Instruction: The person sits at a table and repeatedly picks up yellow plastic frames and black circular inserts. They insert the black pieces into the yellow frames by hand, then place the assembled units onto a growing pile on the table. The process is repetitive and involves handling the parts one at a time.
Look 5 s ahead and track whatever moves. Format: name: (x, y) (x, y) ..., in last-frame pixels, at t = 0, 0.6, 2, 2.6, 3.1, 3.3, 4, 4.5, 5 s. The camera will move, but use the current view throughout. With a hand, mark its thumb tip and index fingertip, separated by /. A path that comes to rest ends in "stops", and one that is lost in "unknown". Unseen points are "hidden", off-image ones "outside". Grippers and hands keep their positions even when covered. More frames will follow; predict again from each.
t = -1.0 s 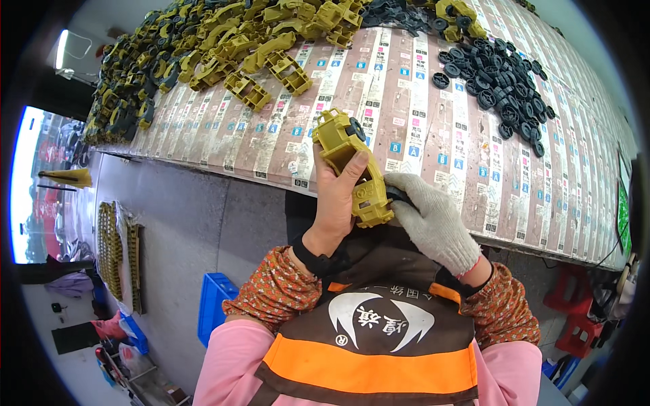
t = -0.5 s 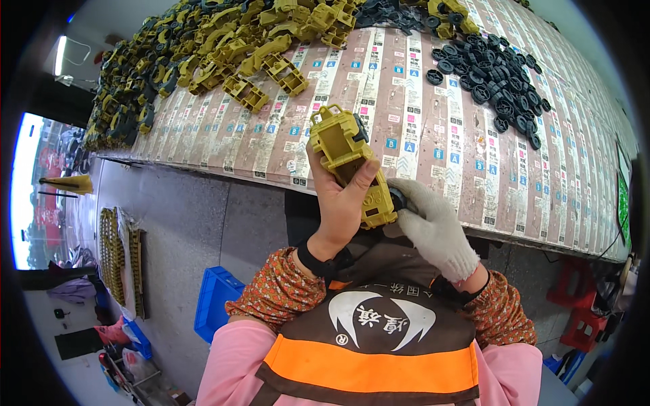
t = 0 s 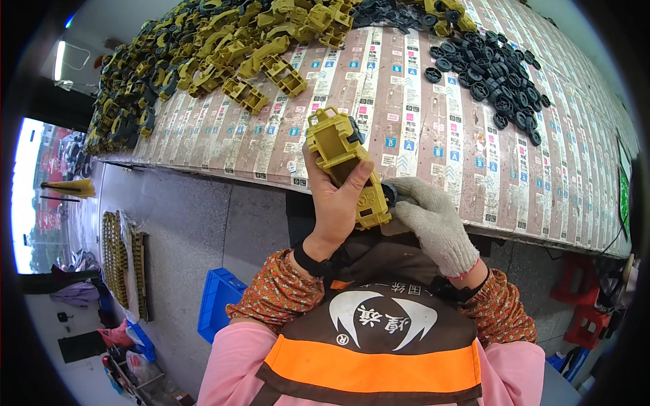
yellow plastic toy car frame: (348, 168) (344, 168) (417, 175) (399, 166) (378, 175) (379, 173) (421, 160) (403, 180) (384, 181)
black plastic wheel: (389, 194) (386, 193) (373, 177) (357, 166) (344, 144) (352, 149) (390, 132) (374, 151) hidden
black plastic wheel: hidden hidden hidden hidden hidden (478, 140) (462, 126) (425, 159) (428, 146)
handful of black plastic wheels: (522, 114) (522, 114) (522, 114) (500, 117) (461, 125) (453, 118) stops
left hand: (368, 163)/(337, 138) (366, 164)/(331, 139) (374, 146)/(376, 128) (379, 162)/(357, 128) (349, 143)/(351, 132) (348, 137)/(351, 126) (409, 152)/(376, 114) (390, 161)/(366, 129) (383, 145)/(373, 136)
right hand: (398, 206)/(384, 188) (395, 205)/(389, 194) (476, 165)/(475, 157) (500, 114)/(514, 97) (485, 111)/(478, 98) (484, 131)/(484, 119) (468, 135)/(468, 119) (429, 167)/(431, 155) (430, 151)/(425, 150)

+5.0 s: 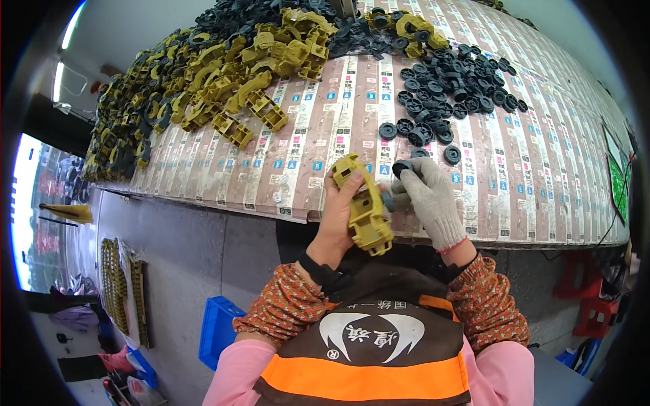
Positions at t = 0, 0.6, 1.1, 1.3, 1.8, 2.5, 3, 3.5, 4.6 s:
yellow plastic toy car frame: (364, 205) (320, 198) (296, 232) (291, 242) (284, 270) (294, 310) (291, 322) (292, 335) (270, 297)
black plastic wheel: (403, 168) (415, 177) (422, 171) (422, 171) (421, 173) (426, 174) (287, 283) (288, 297) (271, 272)
left hand: (359, 171)/(351, 163) (304, 164)/(312, 158) (270, 203)/(294, 195) (263, 216)/(284, 205) (256, 252)/(272, 236) (270, 296)/(276, 280) (266, 312)/(263, 285) (286, 323)/(256, 305) (271, 285)/(250, 274)
right hand: (405, 173)/(401, 172) (417, 182)/(414, 176) (424, 174)/(418, 168) (424, 173)/(418, 166) (424, 178)/(418, 169) (429, 180)/(423, 170) (292, 287)/(286, 277) (291, 303)/(284, 289) (274, 276)/(266, 271)

